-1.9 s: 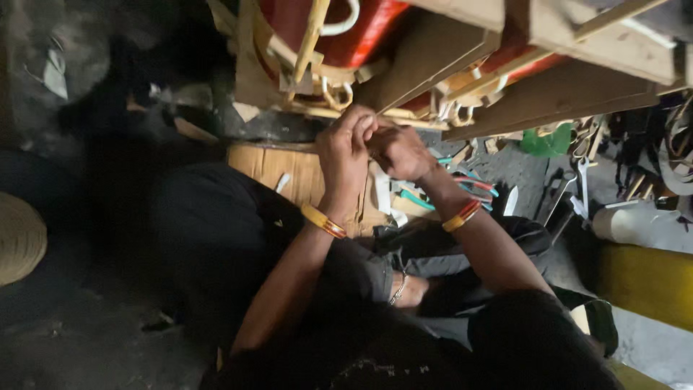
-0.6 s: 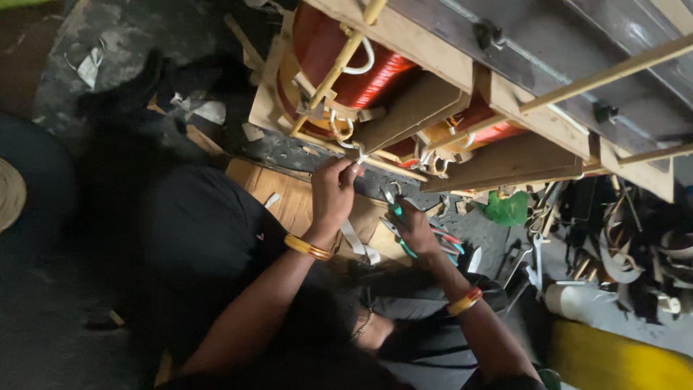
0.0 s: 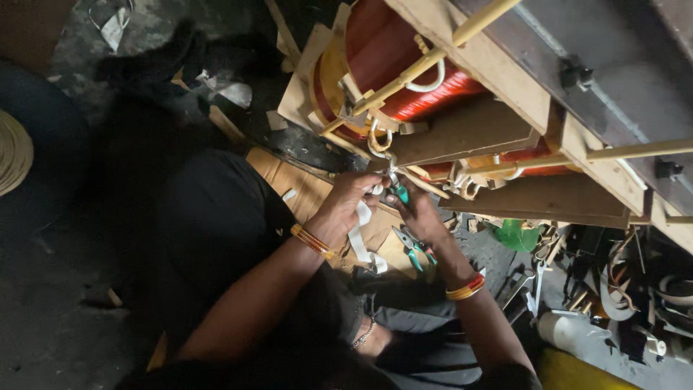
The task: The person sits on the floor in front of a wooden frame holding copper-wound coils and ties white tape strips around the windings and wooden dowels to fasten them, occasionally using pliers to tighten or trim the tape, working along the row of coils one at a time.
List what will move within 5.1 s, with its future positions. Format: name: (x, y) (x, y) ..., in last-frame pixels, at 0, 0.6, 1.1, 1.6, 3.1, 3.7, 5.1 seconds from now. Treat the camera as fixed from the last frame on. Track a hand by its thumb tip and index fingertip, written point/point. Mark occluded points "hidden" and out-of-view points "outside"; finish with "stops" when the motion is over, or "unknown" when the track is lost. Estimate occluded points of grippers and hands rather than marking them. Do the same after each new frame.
teal-handled cutting pliers: (398, 188) (397, 187) (381, 215) (397, 228) stops
white tape strip: (360, 227) (357, 227) (347, 225) (344, 221) (364, 162) (362, 163) (365, 170)
left hand: (380, 179)/(383, 186) (379, 170)/(380, 178) (359, 171)/(364, 174) (348, 179)/(345, 174) (365, 154)/(352, 156) (362, 153)/(352, 154) (363, 166)/(359, 162)
right hand: (390, 199)/(389, 182) (385, 194)/(395, 171) (375, 211)/(383, 193) (372, 188)/(363, 185) (358, 145)/(351, 125) (355, 151)/(354, 166) (361, 183)/(356, 179)

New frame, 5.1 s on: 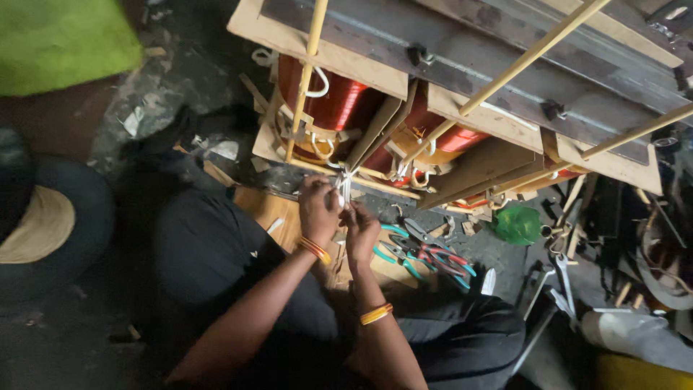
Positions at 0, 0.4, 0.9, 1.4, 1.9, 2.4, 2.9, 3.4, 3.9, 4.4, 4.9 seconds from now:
white tape strip: (343, 193) (344, 207) (343, 211) (342, 191) (346, 197) (348, 200) (343, 204) (344, 196) (343, 196) (346, 191) (335, 192)
left hand: (335, 188)/(331, 185) (346, 190)/(350, 189) (351, 190)/(340, 194) (346, 186)/(344, 189) (349, 195)/(347, 200) (344, 196)/(338, 197) (338, 189)/(344, 187) (341, 193)/(341, 195) (342, 185)/(340, 186) (344, 198)/(338, 184) (340, 187)/(336, 190)
right hand: (346, 208)/(342, 205) (347, 213)/(357, 196) (343, 215)/(340, 210) (356, 192)/(349, 194) (353, 212)/(352, 204) (354, 213)/(346, 209) (367, 204)/(358, 213) (353, 196)/(344, 183) (352, 191)/(349, 187) (349, 200)/(360, 198) (366, 201)/(356, 207)

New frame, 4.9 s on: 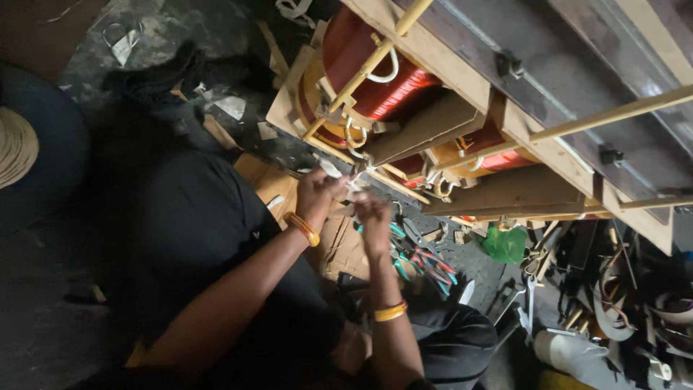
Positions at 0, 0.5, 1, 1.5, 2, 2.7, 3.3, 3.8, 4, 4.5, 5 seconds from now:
teal-handled cutting pliers: (392, 230) (392, 230) (392, 230) (392, 230) (371, 215) (362, 194) (364, 195) (358, 209) (355, 237) (357, 244) (357, 244)
white tape strip: (340, 179) (346, 166) (354, 176) (348, 175) (349, 179) (341, 199) (339, 198) (329, 199) (345, 201) (376, 213) (439, 286)
left hand: (348, 176)/(343, 178) (346, 159)/(352, 169) (350, 172)/(355, 177) (352, 181)/(346, 171) (346, 182)/(347, 181) (350, 184)/(354, 193) (351, 181)/(352, 188) (346, 174)/(343, 183) (353, 179)/(358, 182) (356, 239)/(357, 231) (362, 256)/(372, 244)
right hand: (368, 194)/(356, 197) (341, 226)/(336, 213) (350, 215)/(349, 198) (346, 253)/(365, 211) (366, 229)/(378, 202) (353, 209)/(351, 194) (349, 204)/(355, 187) (346, 215)/(353, 216) (353, 225)/(358, 210) (394, 202)/(384, 200) unknown

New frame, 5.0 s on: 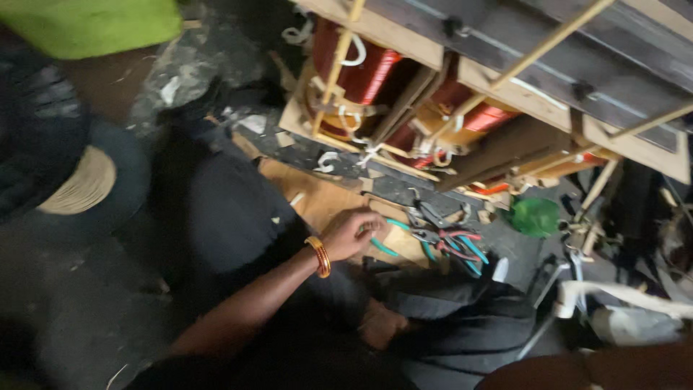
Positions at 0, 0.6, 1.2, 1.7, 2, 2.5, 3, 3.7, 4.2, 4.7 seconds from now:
white tape strip: (461, 259) (574, 356) (397, 257) (344, 180) (362, 188) (335, 135) (341, 125) (330, 154) (330, 152) (336, 129)
left hand: (382, 238)/(390, 226) (378, 252)/(382, 246) (318, 194)/(322, 184) (322, 93)/(330, 72) (312, 113)/(314, 119) (310, 126)/(312, 114) (320, 118)/(316, 113) (331, 130)/(341, 132) (328, 126)/(331, 136) (334, 131)/(328, 127)

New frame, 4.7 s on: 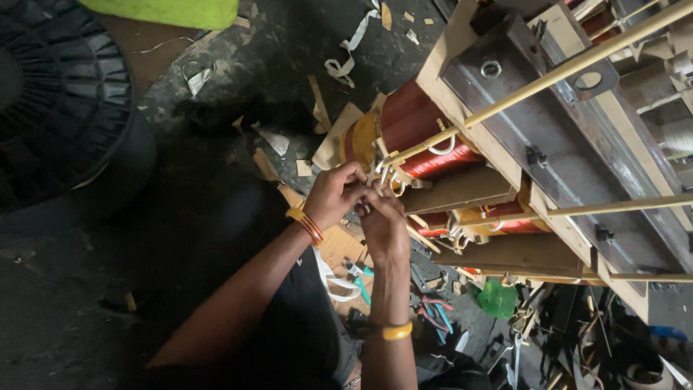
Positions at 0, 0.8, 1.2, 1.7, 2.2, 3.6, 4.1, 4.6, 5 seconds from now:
teal-handled cutting pliers: (362, 280) (362, 280) (362, 280) (362, 280) (362, 280) (357, 283) (388, 248) (385, 219) (384, 213)
white tape strip: (374, 186) (370, 176) (358, 174) (359, 202) (370, 178) (347, 253) (357, 213) (329, 248) (336, 234)
left hand: (369, 187)/(363, 181) (357, 175)/(354, 170) (359, 180)/(356, 177) (361, 182)/(364, 176) (366, 183)/(368, 167) (376, 174)/(364, 171) (365, 184)/(369, 181) (371, 186)/(376, 191) (369, 184)/(374, 195)
right hand: (374, 189)/(376, 189) (391, 179)/(385, 186) (379, 189)/(366, 171) (381, 187)/(374, 177) (375, 186)/(372, 179) (357, 308)/(370, 282) (385, 266)/(386, 255) (379, 232)/(381, 225) (376, 222)/(379, 215)

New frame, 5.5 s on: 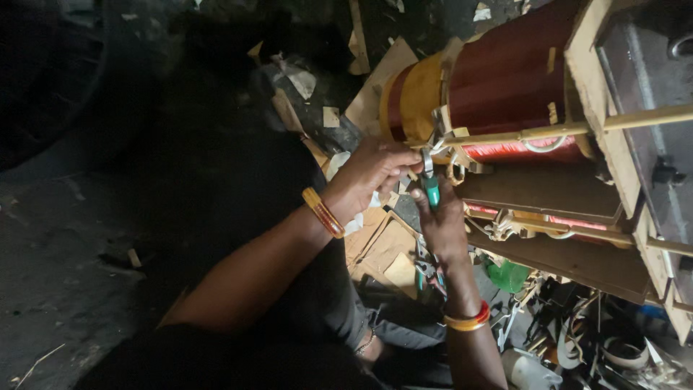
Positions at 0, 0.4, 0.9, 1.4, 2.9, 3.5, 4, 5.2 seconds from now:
teal-handled cutting pliers: (431, 184) (407, 216) (388, 242) stops
white tape strip: (370, 202) (357, 210) (455, 234) (478, 223) (510, 129) (512, 152) (500, 136) (539, 135)
left hand: (416, 157)/(418, 166) (381, 120)/(385, 129) (418, 144)/(434, 131) (598, 60)/(613, 54) (496, 80)/(492, 86) (511, 125)/(511, 123) (523, 120)/(508, 134) (487, 123)/(486, 119)
right hand: (413, 191)/(422, 177) (397, 220)/(407, 200) (541, 222)/(520, 230) (605, 92)/(608, 66) (517, 143)/(528, 133) (530, 179)/(553, 170) (519, 136)/(499, 143) (581, 173)/(595, 147)

